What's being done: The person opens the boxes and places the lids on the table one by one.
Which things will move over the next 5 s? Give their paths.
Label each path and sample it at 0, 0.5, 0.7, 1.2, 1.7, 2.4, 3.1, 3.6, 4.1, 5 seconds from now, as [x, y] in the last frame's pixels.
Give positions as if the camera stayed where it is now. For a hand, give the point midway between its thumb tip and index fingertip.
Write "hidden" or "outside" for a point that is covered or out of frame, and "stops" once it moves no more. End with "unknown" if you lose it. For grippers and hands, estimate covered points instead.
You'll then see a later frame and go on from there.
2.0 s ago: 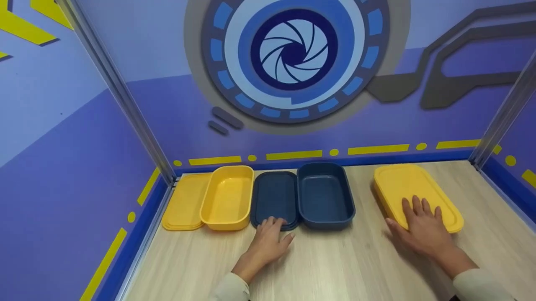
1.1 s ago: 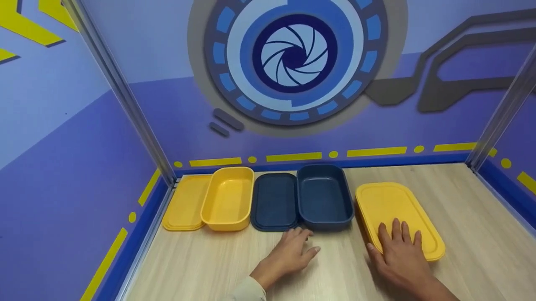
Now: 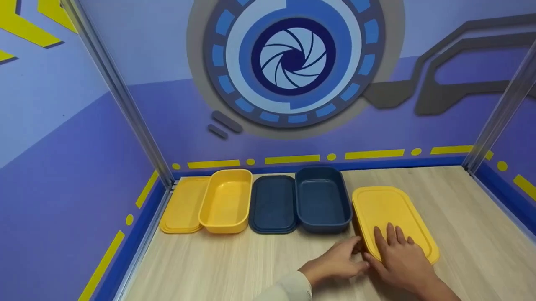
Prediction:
left hand: [370, 252] [366, 247] [368, 247] [367, 246] [366, 242] [365, 241] [367, 241] [367, 238] stops

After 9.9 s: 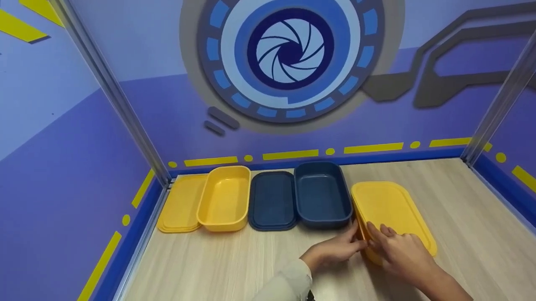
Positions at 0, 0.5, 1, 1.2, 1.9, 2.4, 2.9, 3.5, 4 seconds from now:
large yellow lid: [394, 217] [394, 212] [397, 208] [399, 206] [417, 206] [429, 205] [433, 207] [442, 214] [445, 220]
right hand: [369, 238] [379, 232] [389, 228] [399, 224] [432, 218] [448, 211] [459, 216] [479, 219] [480, 240]

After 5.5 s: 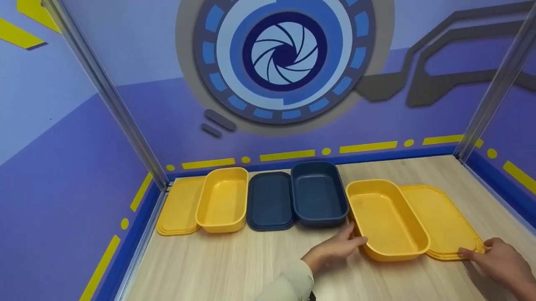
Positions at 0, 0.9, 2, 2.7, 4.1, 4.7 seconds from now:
large yellow lid: [441, 220] [439, 220] [423, 191] [419, 186] stops
right hand: [477, 257] [457, 261] [437, 225] [435, 217] [427, 251] [408, 259]

